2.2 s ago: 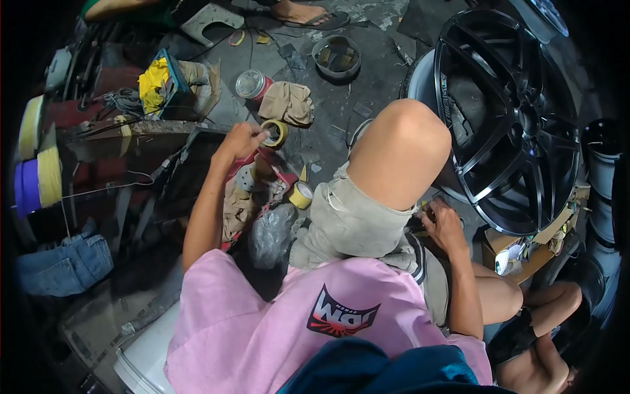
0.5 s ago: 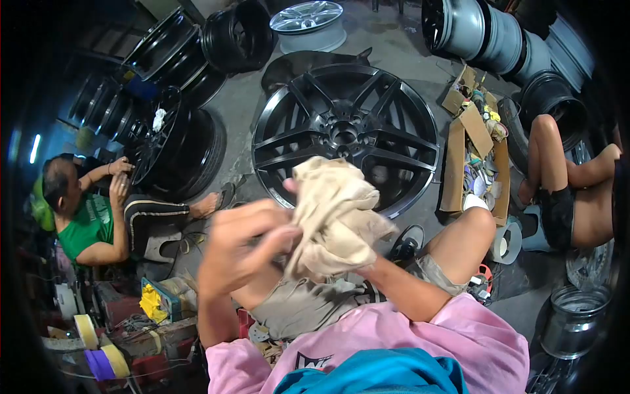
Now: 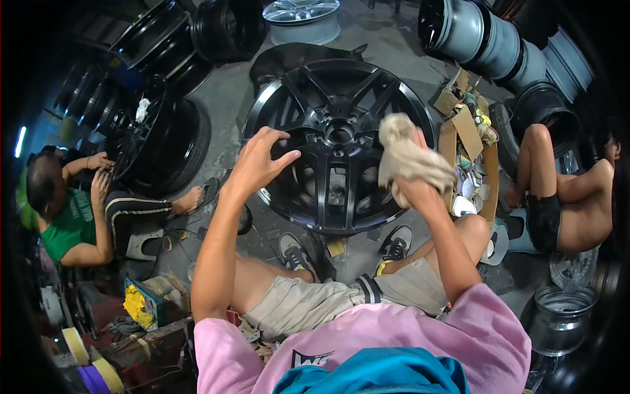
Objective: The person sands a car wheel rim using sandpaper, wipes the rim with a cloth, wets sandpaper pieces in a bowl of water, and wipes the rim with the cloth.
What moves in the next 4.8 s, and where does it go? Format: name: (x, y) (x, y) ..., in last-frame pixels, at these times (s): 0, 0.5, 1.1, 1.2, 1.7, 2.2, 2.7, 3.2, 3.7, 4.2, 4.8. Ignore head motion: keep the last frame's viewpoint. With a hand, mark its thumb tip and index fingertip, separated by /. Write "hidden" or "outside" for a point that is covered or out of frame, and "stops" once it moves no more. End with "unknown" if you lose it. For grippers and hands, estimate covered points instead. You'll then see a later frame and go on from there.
beige cloth: (411, 160) (351, 138) (360, 126) (350, 137) (376, 242) (369, 213) (356, 215) (325, 173) (312, 166) (331, 123) (407, 88)
left hand: (296, 157)/(286, 142) (296, 165)/(274, 122) (306, 152)/(281, 122) (308, 144)/(286, 119) (339, 155)/(336, 152) (361, 186)/(340, 202) (355, 179)/(335, 192) (298, 157)/(298, 140) (278, 140)/(294, 126) (242, 117)/(279, 96) (366, 20)/outside
right hand: (391, 164)/(390, 144) (361, 158)/(352, 155) (350, 154)/(349, 147) (333, 163)/(334, 160) (380, 203)/(375, 213) (393, 184)/(397, 177) (375, 204)/(367, 193) (330, 259)/(322, 233) (359, 172)/(351, 169) (385, 87)/(385, 49) unknown

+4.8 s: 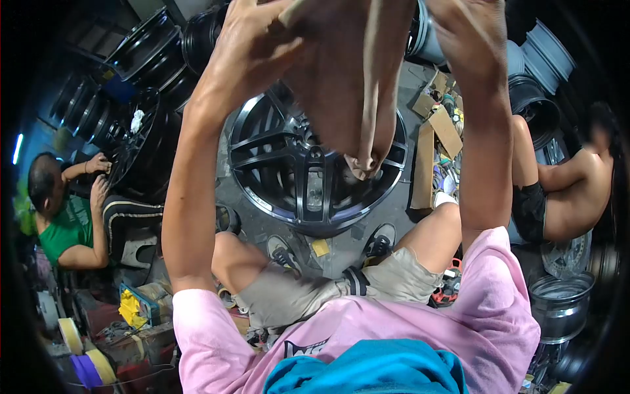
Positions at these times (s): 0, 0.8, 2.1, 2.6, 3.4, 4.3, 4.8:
beige cloth: (352, 84) (412, 109) (355, 156) (331, 159) (331, 141) (324, 142) (308, 149)
left hand: (307, 35)/(312, 9) (282, 121)/(272, 121) (284, 139)/(260, 142) (283, 138)/(259, 142) (270, 121)/(261, 141) stops
right hand: outside (412, 94)/(402, 61) (323, 133)/(327, 125) (300, 143)/(302, 146) (306, 128)/(302, 118) (293, 120)/(299, 115) (288, 138)/(284, 132)

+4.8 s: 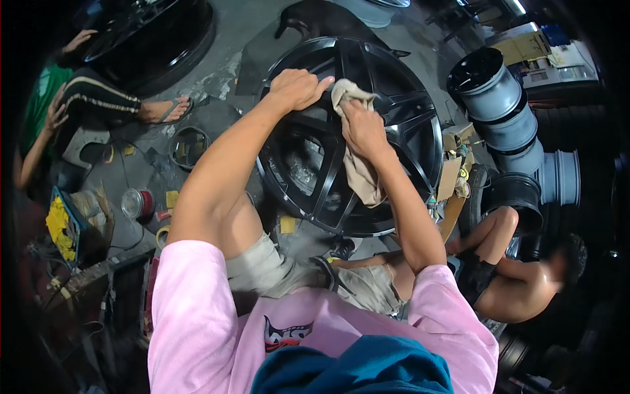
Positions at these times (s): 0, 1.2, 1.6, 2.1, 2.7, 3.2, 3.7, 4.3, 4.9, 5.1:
beige cloth: (358, 143) (360, 159) (358, 194) (333, 192) (312, 162) (394, 198) (416, 201) (334, 75) (429, 155) (426, 191)
right hand: (344, 116)/(344, 107) (360, 156)/(355, 143) (348, 175)/(353, 174) (326, 214)/(321, 206) (286, 162)/(283, 154) (392, 190)/(398, 178) (435, 169)/(442, 166) (306, 54)/(302, 53) (440, 149)/(442, 140) (429, 198)/(436, 186)

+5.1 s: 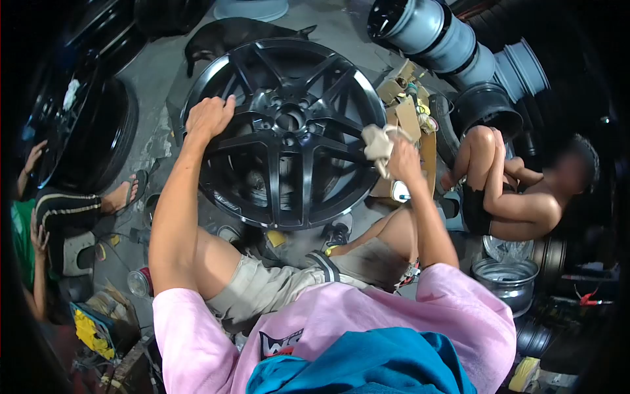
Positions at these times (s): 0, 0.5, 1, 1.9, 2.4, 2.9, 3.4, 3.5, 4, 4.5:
beige cloth: (382, 145) (387, 219) (374, 197) (364, 209) (369, 205) (398, 175) (333, 232) (347, 225) (250, 211) (209, 186)
left hand: (232, 97)/(218, 111) (231, 94)/(218, 113) (229, 95)/(215, 108) (230, 95)/(214, 112) (229, 94)/(210, 112) (232, 99)/(219, 111) (210, 113)/(203, 112) (198, 115)/(196, 119) (148, 151)/(155, 163) (170, 145)/(171, 160)
right hand: (387, 151)/(389, 135) (399, 195)/(392, 186) (376, 174)/(370, 173) (364, 185)/(362, 188) (363, 185)/(363, 189) (405, 150)/(401, 149) (334, 232)/(327, 211) (354, 217)/(347, 199) (222, 215)/(231, 197) (186, 175)/(190, 150)

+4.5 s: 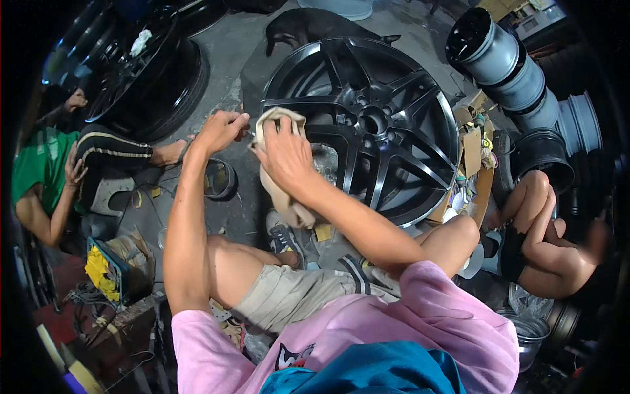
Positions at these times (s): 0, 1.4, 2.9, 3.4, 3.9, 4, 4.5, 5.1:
beige cloth: (282, 165) (441, 107) hidden hidden hidden hidden hidden hidden
small gray sandpaper piece: hidden hidden hidden hidden (258, 274) (254, 269) (296, 235) (304, 241)
left hand: (247, 115)/(243, 130) (277, 115)/(261, 128) unknown
right hand: (260, 149)/(270, 125) (456, 123)/(454, 128) unknown

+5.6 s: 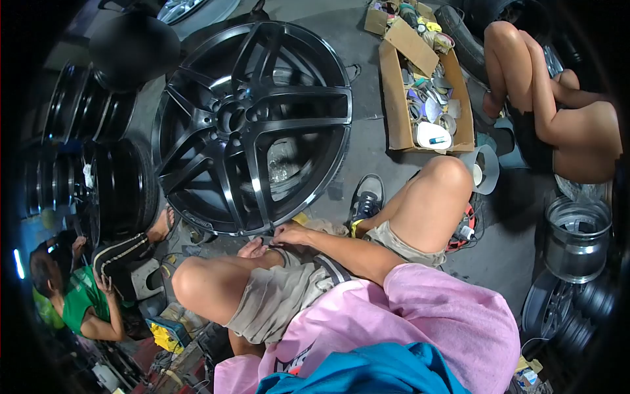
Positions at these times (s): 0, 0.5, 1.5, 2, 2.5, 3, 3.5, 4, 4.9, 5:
small gray sandpaper piece: (268, 239) (265, 244) (282, 252) (196, 238) hidden hidden hidden hidden hidden hidden
left hand: (255, 240)/(257, 239) (252, 246)/(254, 246) (243, 261)/(252, 258) (247, 258)/(253, 254) (232, 270)/(234, 269) (210, 277)/(209, 278) (208, 281)/(212, 274) (229, 269)/(229, 259) (240, 245)/(251, 241) (240, 245)/(251, 242)
right hand: (271, 245)/(277, 240) (262, 242)/(267, 242) (272, 249)/(276, 248) (195, 240)/(197, 236) (207, 258)/(202, 253) (201, 239)/(199, 234) (195, 230)/(196, 226) (208, 231)/(206, 232) (196, 224)/(199, 221) (196, 224)/(200, 220)

